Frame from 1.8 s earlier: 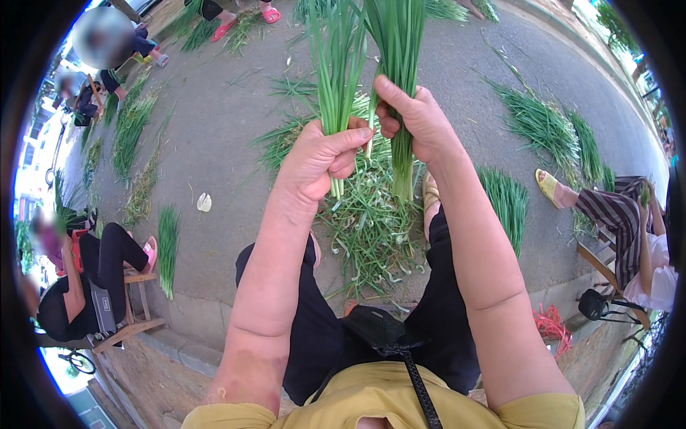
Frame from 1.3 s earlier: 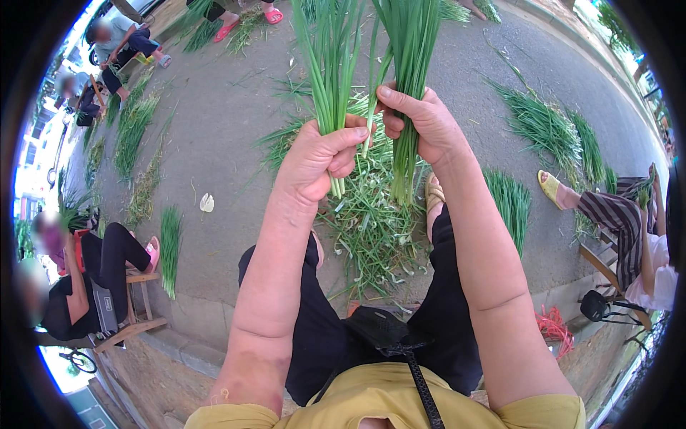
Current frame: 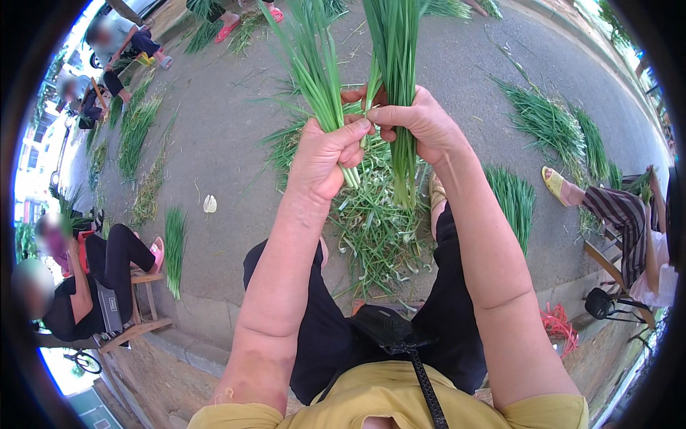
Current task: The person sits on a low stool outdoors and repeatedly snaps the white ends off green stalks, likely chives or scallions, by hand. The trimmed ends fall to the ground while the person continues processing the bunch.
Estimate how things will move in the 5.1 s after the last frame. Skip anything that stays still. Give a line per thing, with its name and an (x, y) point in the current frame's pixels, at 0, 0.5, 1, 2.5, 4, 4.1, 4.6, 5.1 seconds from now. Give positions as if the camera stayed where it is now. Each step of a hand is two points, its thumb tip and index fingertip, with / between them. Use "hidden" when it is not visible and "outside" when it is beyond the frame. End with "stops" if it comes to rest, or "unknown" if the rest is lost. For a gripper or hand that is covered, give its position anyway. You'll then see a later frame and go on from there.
bunch of light green chives: (323, 91) (319, 91) (315, 91) (277, 88) (272, 110) (292, 99) (377, 99) (332, 84)
bunch of dark green chives: (400, 86) (399, 85) (404, 84) (374, 106) (392, 107) (411, 107) (429, 101) (422, 96)
left hand: (367, 122)/(362, 96) (371, 123)/(355, 93) (366, 121)/(355, 94) (311, 88)/(316, 92) (285, 92)/(299, 99) (313, 90)/(323, 99) (406, 151)/(396, 141) (370, 126)/(366, 114)
right hand: (370, 110)/(368, 98) (369, 103)/(368, 105) (373, 99)/(371, 103) (347, 132)/(354, 129) (372, 84)/(367, 106) (408, 64)/(390, 82) (435, 55)/(419, 67) (402, 92)/(394, 81)

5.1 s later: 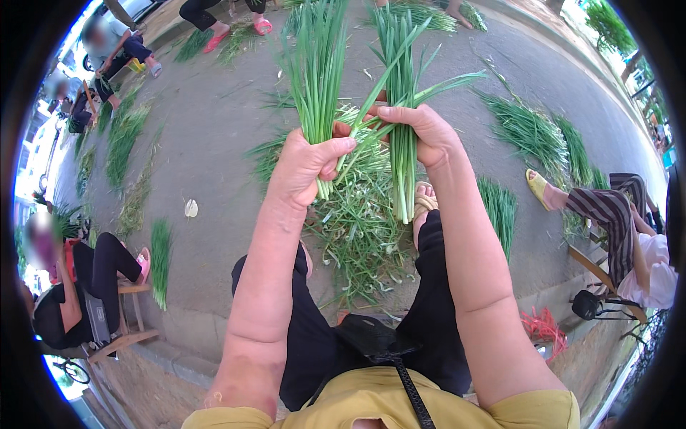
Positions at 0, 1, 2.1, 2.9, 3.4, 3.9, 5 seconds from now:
bunch of light green chives: (316, 102) (306, 99) (316, 108) (260, 108) (265, 109) (263, 106) (357, 116)
bunch of dark green chives: (402, 113) (393, 104) (406, 107) (352, 127) (353, 125) (350, 128) (432, 119)
left hand: (351, 142)/(348, 131) (339, 126)/(347, 120) (342, 132)/(340, 141) (301, 106)/(292, 114) (290, 102)/(300, 108) (280, 106)/(300, 110) (382, 160)/(373, 152)
right hand: (382, 109)/(375, 98) (366, 99)/(363, 103) (381, 95)/(386, 104) (326, 149)/(332, 153) (329, 146)/(326, 145) (328, 155)/(329, 150) (440, 93)/(428, 98)

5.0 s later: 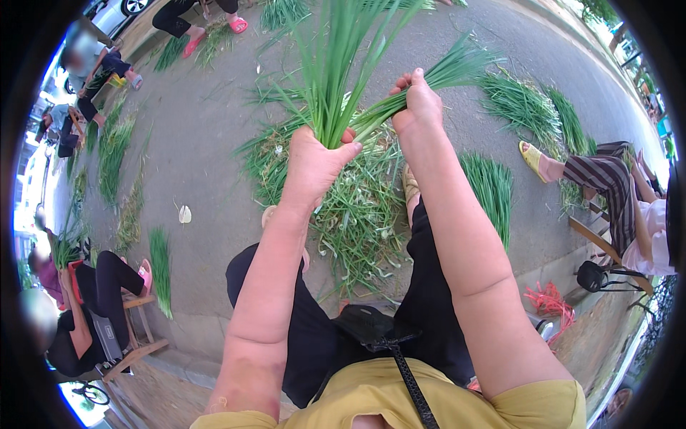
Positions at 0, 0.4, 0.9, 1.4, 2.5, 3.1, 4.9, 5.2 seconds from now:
bunch of light green chives: (329, 102) (322, 96) (269, 90) (283, 93) (268, 95) (252, 102) (287, 108) (305, 109)
bunch of dark green chives: (412, 97) (405, 84) (389, 93) (370, 84) (364, 87) (416, 80) (390, 91) (398, 92)
left hand: (360, 145)/(350, 138) (354, 137)/(350, 122) (322, 123)/(316, 104) (331, 121)/(321, 112) (301, 115)/(301, 117) (287, 125)/(284, 130) (325, 128)/(325, 133) (346, 147)/(339, 140)
right hand: (417, 69)/(406, 76) (411, 48)/(398, 70) (374, 58)/(369, 68) (336, 87)/(346, 87) (342, 81)/(340, 82) (410, 52)/(393, 43) (398, 54)/(371, 62) (411, 61)/(383, 63)

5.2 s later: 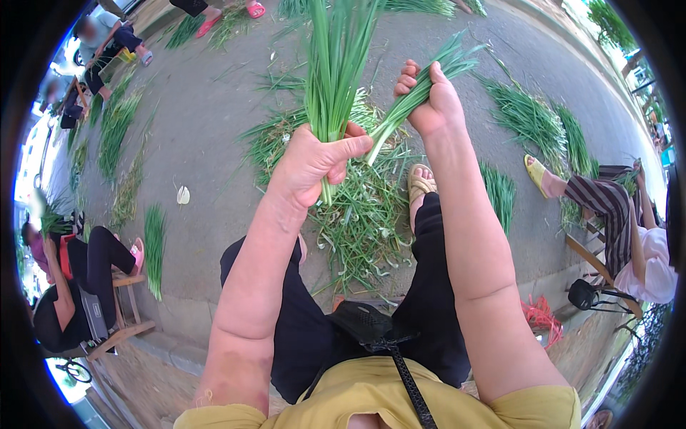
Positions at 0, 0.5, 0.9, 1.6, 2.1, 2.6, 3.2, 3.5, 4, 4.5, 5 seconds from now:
bunch of light green chives: (329, 97) (311, 89) (254, 83) (284, 83) (307, 83) (303, 79) (320, 85) (322, 90) (290, 82) (342, 94) (294, 81)
bunch of dark green chives: (419, 92) (410, 86) (411, 90) (398, 79) (392, 77) (388, 76) (378, 82) (378, 85) (417, 93) (428, 91) (429, 86)
left hand: (368, 140)/(360, 132) (348, 131)/(341, 112) (306, 109)/(297, 91) (327, 111)/(328, 100) (344, 112)/(344, 111) (341, 107)/(344, 107) (345, 104)/(360, 110) (353, 109)/(359, 111) (315, 88)/(327, 110) (374, 142)/(367, 138) (329, 108)/(335, 108)
right hand: (435, 63)/(408, 62) (424, 59)/(406, 62) (404, 71)/(390, 63) (390, 58)/(370, 60) (369, 70)/(359, 79) (365, 74)/(356, 84) (342, 108)/(351, 106) (342, 103)/(349, 107) (431, 47)/(410, 54) (454, 51)/(434, 48) (453, 44)/(419, 60)

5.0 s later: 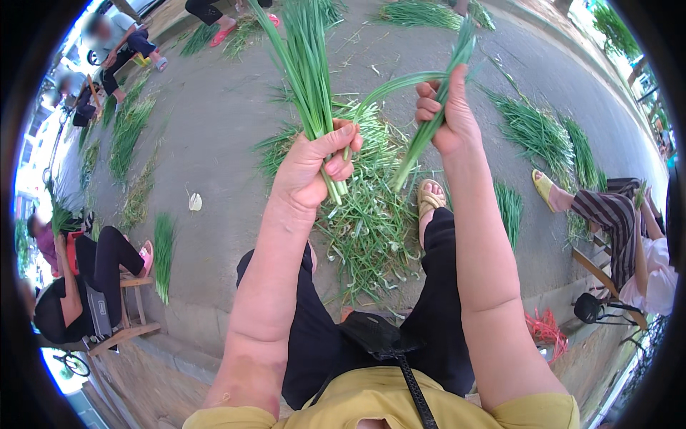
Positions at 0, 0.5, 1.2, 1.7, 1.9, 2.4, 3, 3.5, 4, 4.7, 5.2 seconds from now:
bunch of light green chives: (313, 99) (294, 97) (309, 98) (293, 100) (288, 99) (282, 100) (291, 99) (290, 100) (287, 104) (253, 101) (297, 98)
bunch of dark green chives: (439, 105) (448, 108) (392, 100) (390, 101) (391, 102) (391, 102) (391, 103) (385, 107) (383, 109) (398, 112) (393, 113)
left hand: (346, 126)/(351, 126) (337, 120)/(336, 114) (342, 116)/(344, 118) (338, 113)/(333, 112) (337, 115)/(332, 112) (334, 115)/(325, 106) (339, 113)/(336, 111) (335, 107)/(335, 111) (332, 109)/(328, 111) (291, 100)/(292, 98) (336, 112)/(339, 109)
right hand: (462, 64)/(430, 80) (443, 73)/(436, 78) (361, 118)/(368, 123) (359, 114)/(363, 119) (362, 112)/(361, 114) (355, 129)/(354, 122) (355, 125)/(356, 119) (354, 119)/(351, 122) (355, 114)/(355, 121) (382, 134)/(384, 139) (364, 134)/(367, 138)

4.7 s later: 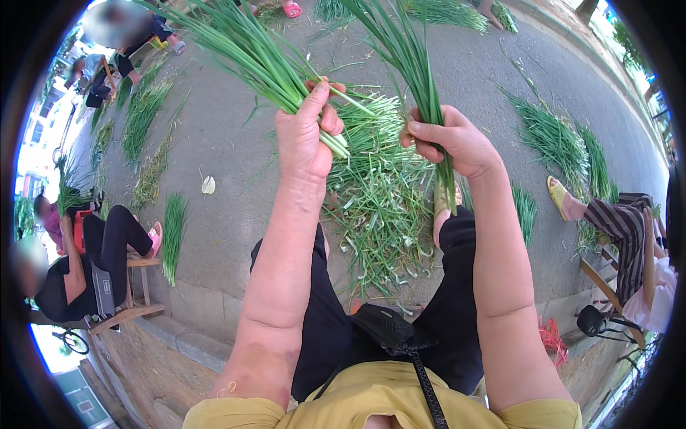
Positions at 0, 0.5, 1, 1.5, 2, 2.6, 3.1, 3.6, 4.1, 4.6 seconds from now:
bunch of light green chives: (282, 82) (328, 82) (330, 84) (326, 85) (339, 86) (311, 82) (292, 85) (314, 87) (313, 85) (381, 98)
bunch of dark green chives: (429, 105) (425, 105) (424, 104) (430, 100) (420, 106) (428, 99) (424, 105) (402, 116) (442, 112) (465, 109)
left hand: (322, 84)/(322, 82) (368, 99)/(370, 96) (378, 101)/(374, 98) (370, 100)/(369, 96) (384, 108)/(375, 108) (356, 96)/(353, 93) (333, 89)/(333, 89) (351, 90)/(351, 90) (349, 93)/(355, 98) (414, 143)/(406, 136)
right hand: (412, 125)/(413, 131) (395, 124)/(397, 128) (395, 116)/(400, 128) (403, 106)/(403, 121) (393, 116)/(393, 128) (402, 108)/(406, 119) (394, 124)/(395, 130) (378, 140)/(386, 148) (435, 81)/(421, 89) (485, 68)/(467, 70)

